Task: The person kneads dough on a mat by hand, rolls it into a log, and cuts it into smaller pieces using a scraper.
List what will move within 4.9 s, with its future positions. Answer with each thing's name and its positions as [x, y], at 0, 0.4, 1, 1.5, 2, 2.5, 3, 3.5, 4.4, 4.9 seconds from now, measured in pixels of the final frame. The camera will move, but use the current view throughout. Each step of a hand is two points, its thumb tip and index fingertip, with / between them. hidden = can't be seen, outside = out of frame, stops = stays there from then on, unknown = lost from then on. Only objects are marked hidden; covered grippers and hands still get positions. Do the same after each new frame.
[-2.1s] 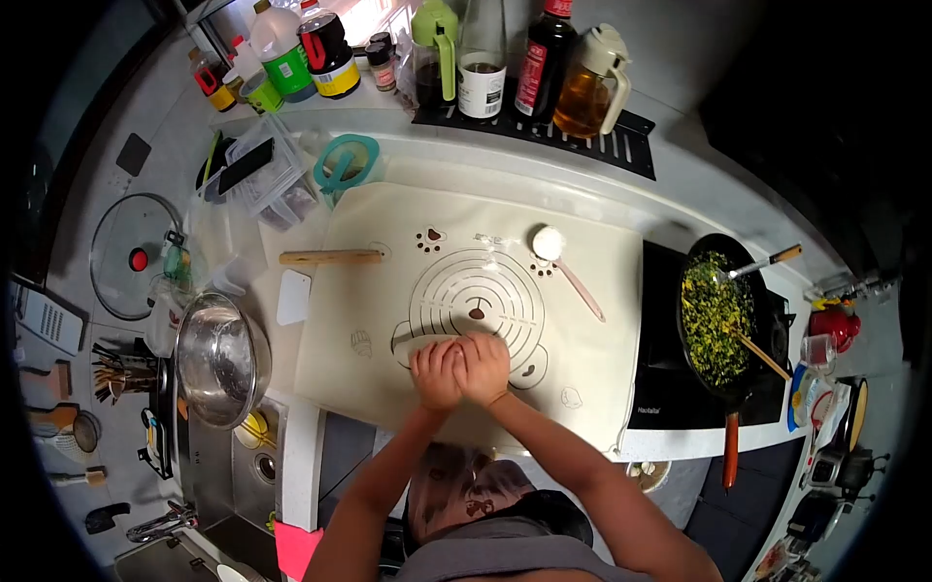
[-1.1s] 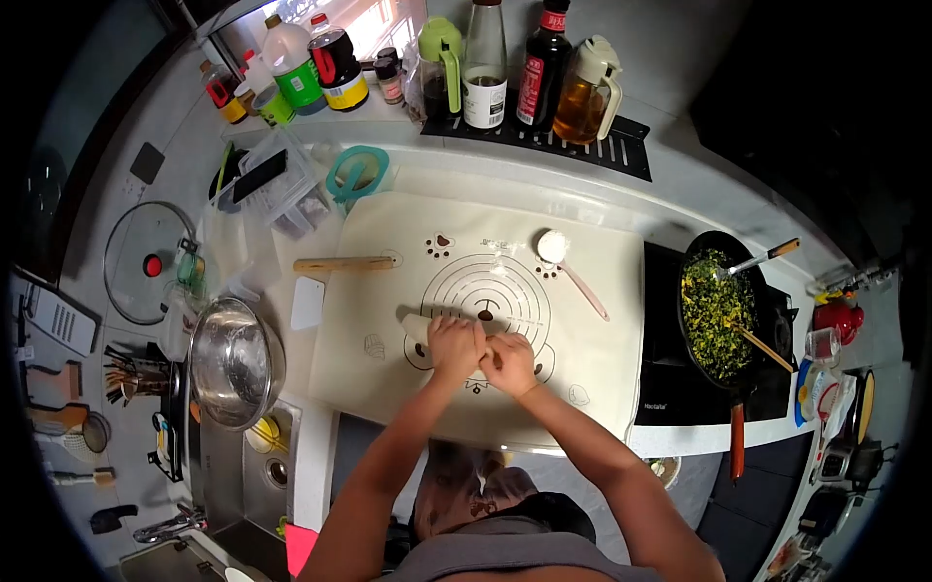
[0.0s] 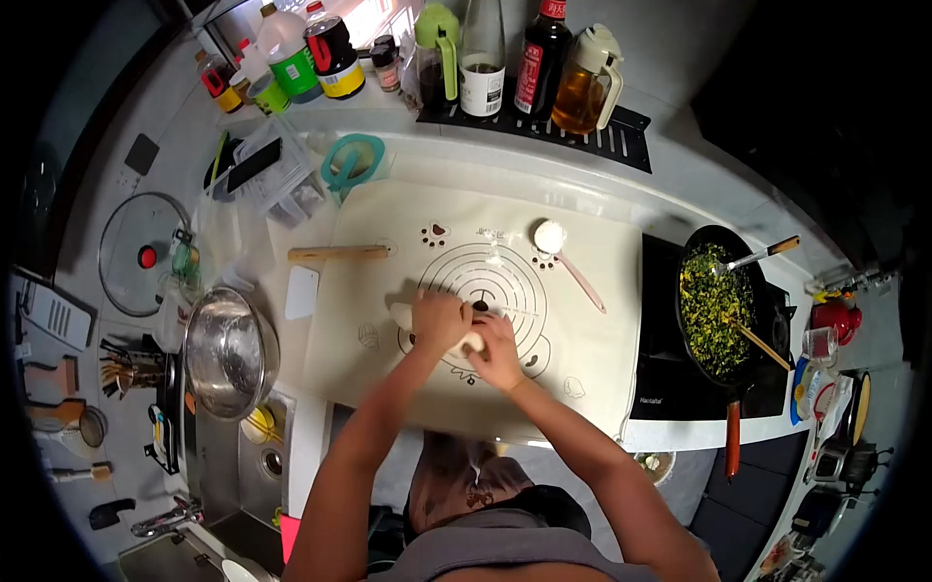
white dough: [449, 332] [452, 338] [453, 327] [460, 340] [468, 327] [461, 362] [481, 337] [487, 319] [487, 326] [483, 360]
left hand: [462, 312]/[455, 309] [446, 325]/[448, 317] [455, 288]/[455, 295] [474, 353]/[471, 339] [465, 291]/[465, 292] [437, 314]/[449, 318] [480, 294]/[477, 282] [480, 250]/[476, 255] [479, 283]/[484, 274] [492, 308]/[488, 306]
right hand: [469, 345]/[474, 326] [462, 326]/[463, 314] [465, 302]/[467, 297] [489, 338]/[490, 326] [484, 299]/[491, 302] [460, 360]/[473, 335] [487, 304]/[485, 298] [490, 269]/[491, 279] [492, 276]/[489, 285] [498, 325]/[498, 317]

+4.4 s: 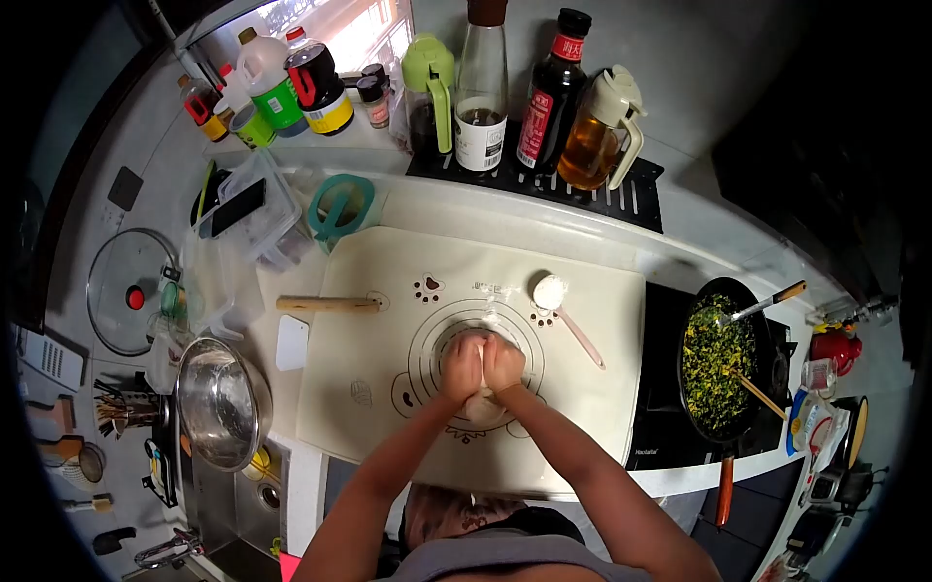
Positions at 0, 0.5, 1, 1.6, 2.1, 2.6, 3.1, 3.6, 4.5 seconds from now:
white dough: [482, 390] [477, 425] [480, 392] [474, 395] [464, 413] [479, 377] [460, 419] [453, 392] [462, 390]
left hand: [475, 348]/[480, 337] [487, 373]/[484, 368] [494, 393]/[494, 380] [486, 338]/[489, 335] [484, 419]/[486, 407] [488, 333]/[481, 340] [473, 399]/[467, 403] [443, 367]/[453, 366] [414, 409]/[424, 396]
right hand: [488, 338]/[485, 345] [494, 395]/[494, 385] [493, 385]/[489, 368] [494, 361]/[496, 348] [484, 417]/[487, 396] [507, 340]/[498, 350] [487, 423]/[491, 411] [470, 381]/[472, 375] [447, 393]/[484, 369]

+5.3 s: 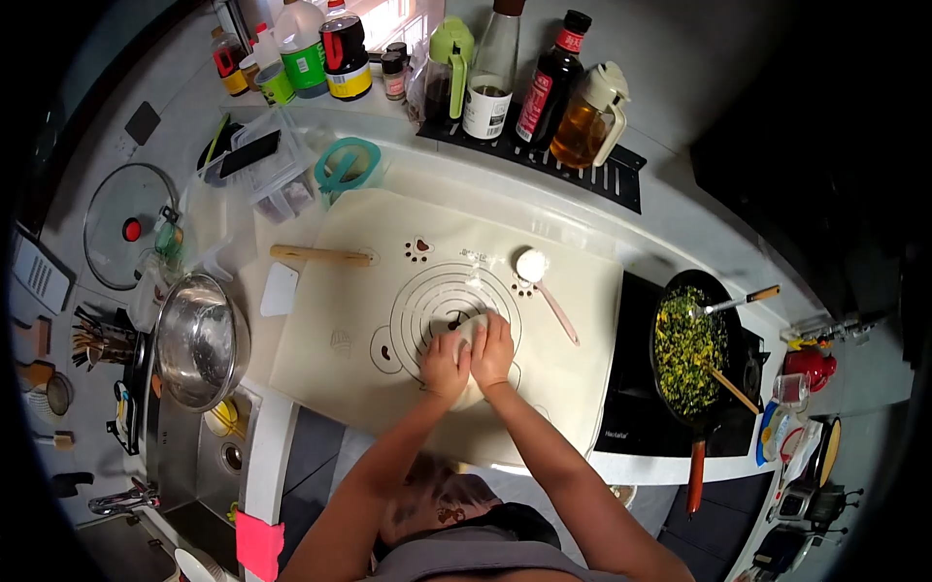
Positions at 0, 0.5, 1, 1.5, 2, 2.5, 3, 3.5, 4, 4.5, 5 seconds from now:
white dough: [467, 361] [463, 342] [453, 381] [451, 345] [452, 377] [448, 352] [450, 344] [450, 359] [445, 331] [447, 374] [438, 347]
left hand: [464, 346]/[456, 332] [462, 297]/[450, 305] [461, 370]/[458, 358] [441, 315]/[448, 307] [455, 330]/[452, 332] [448, 323]/[448, 316] [447, 296]/[443, 307] [443, 351]/[448, 341] [444, 284]/[437, 300] [449, 356]/[449, 347] [434, 331]/[435, 319]
right hand: [482, 327]/[490, 310] [479, 289]/[484, 290] [458, 364]/[462, 357] [459, 313]/[459, 309] [460, 358]/[462, 346] [455, 327]/[453, 319] [463, 303]/[461, 308] [453, 358]/[462, 341] [460, 293]/[461, 300] [458, 374]/[462, 357] [449, 331]/[449, 320]

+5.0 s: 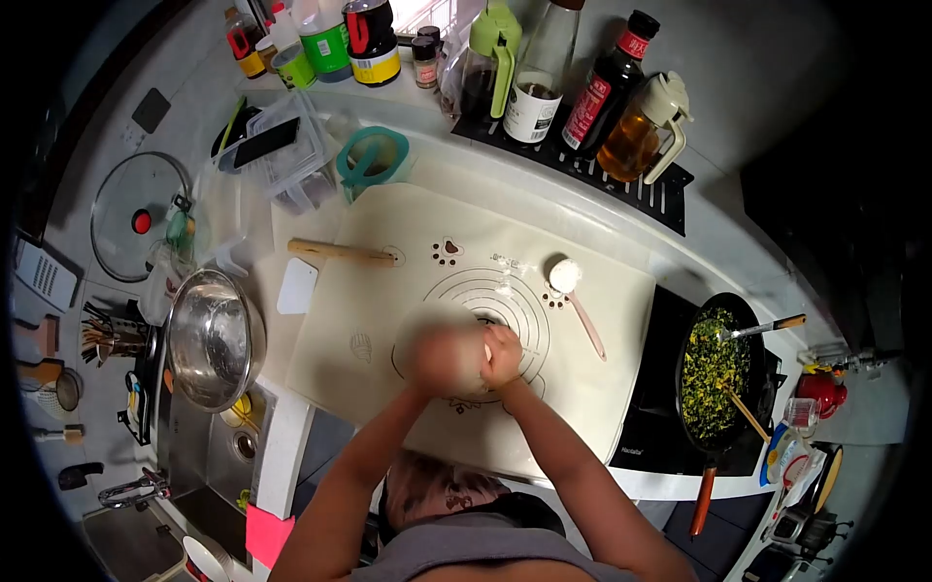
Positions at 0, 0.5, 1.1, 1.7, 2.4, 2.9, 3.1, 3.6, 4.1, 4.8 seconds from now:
white dough: [465, 361] [455, 372] [456, 367] [458, 381] [457, 358] [471, 394] [461, 400] [465, 358] [456, 404] [460, 356]
left hand: [462, 347]/[463, 333] [465, 337]/[461, 331] [461, 359]/[458, 338] [456, 360]/[452, 355] [448, 329]/[444, 325] [468, 387]/[468, 374] [462, 403]/[459, 379] [459, 323]/[455, 328] [452, 401]/[446, 383] [446, 323]/[441, 330]
right hand: [476, 344]/[477, 332] [464, 356]/[472, 344] [457, 356]/[466, 341] [465, 382]/[475, 365] [471, 331]/[474, 329] [475, 394]/[484, 379] [461, 405]/[472, 377] [482, 325]/[478, 327] [459, 413]/[476, 393] [471, 334]/[483, 326]

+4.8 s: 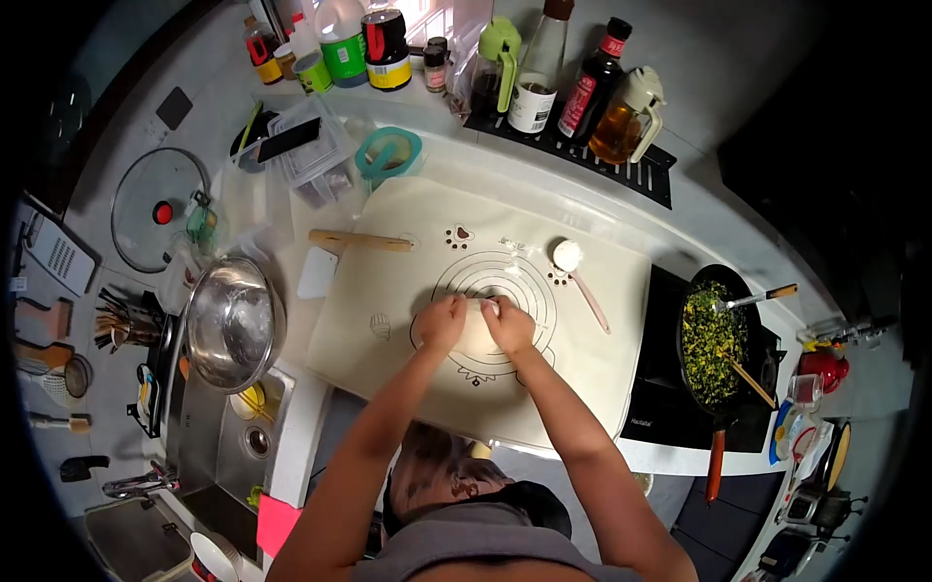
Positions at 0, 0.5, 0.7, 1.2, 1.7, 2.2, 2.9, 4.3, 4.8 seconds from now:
white dough: [475, 329] [485, 359] [485, 348] [480, 337] [471, 368] [474, 331] [474, 360] [466, 354] [466, 325]
left hand: [461, 299]/[456, 307] [493, 358]/[490, 339] [488, 341]/[485, 329] [484, 291]/[478, 302] [476, 360]/[474, 350] [478, 289]/[469, 302] [475, 354]/[473, 344] [451, 345]/[451, 335] [454, 289]/[446, 304]
right hand: [485, 307]/[494, 301] [485, 356]/[495, 338] [484, 345]/[488, 324] [495, 297]/[501, 290] [478, 360]/[481, 349] [487, 292]/[492, 288] [481, 359]/[491, 338] [480, 346]/[483, 334] [482, 299]/[486, 309]

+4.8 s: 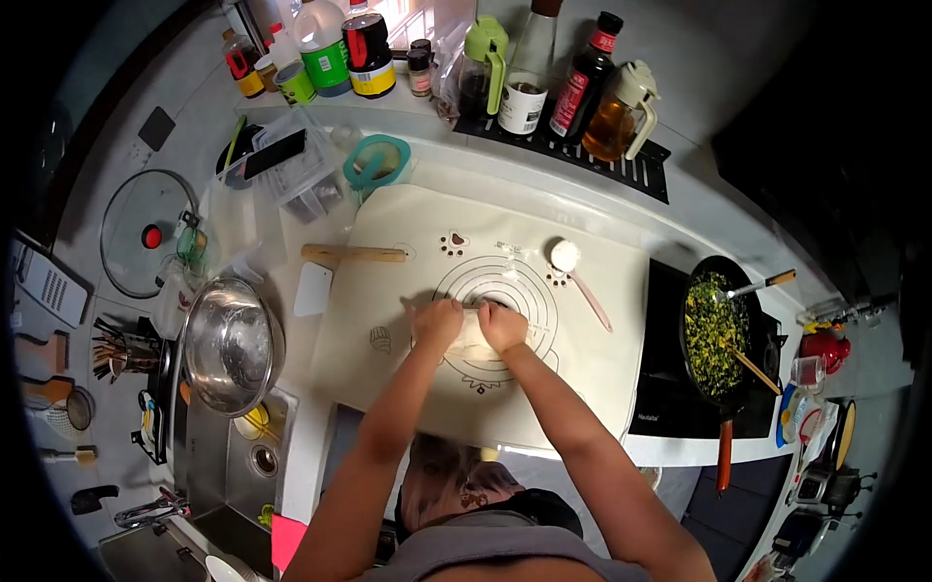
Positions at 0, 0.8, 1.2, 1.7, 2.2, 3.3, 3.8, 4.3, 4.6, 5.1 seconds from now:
white dough: [467, 333] [466, 346] [473, 338] [470, 364] [471, 334] [478, 340] [507, 363] [504, 350] [503, 341] [501, 382]
left hand: [452, 297]/[445, 313] [490, 332]/[484, 331] [476, 288]/[476, 303] [467, 360]/[464, 346] [463, 293]/[458, 308] [462, 316]/[456, 322] [503, 361]/[493, 343] [524, 336]/[518, 338] [521, 308]/[514, 317] [493, 387]/[492, 370]
right hand: [481, 306]/[486, 315] [493, 331]/[490, 331] [491, 306]/[494, 317] [476, 365]/[482, 345] [482, 292]/[483, 304] [459, 322]/[468, 315] [523, 365]/[531, 350] [529, 333]/[525, 338] [526, 311]/[526, 323] [506, 386]/[516, 368]

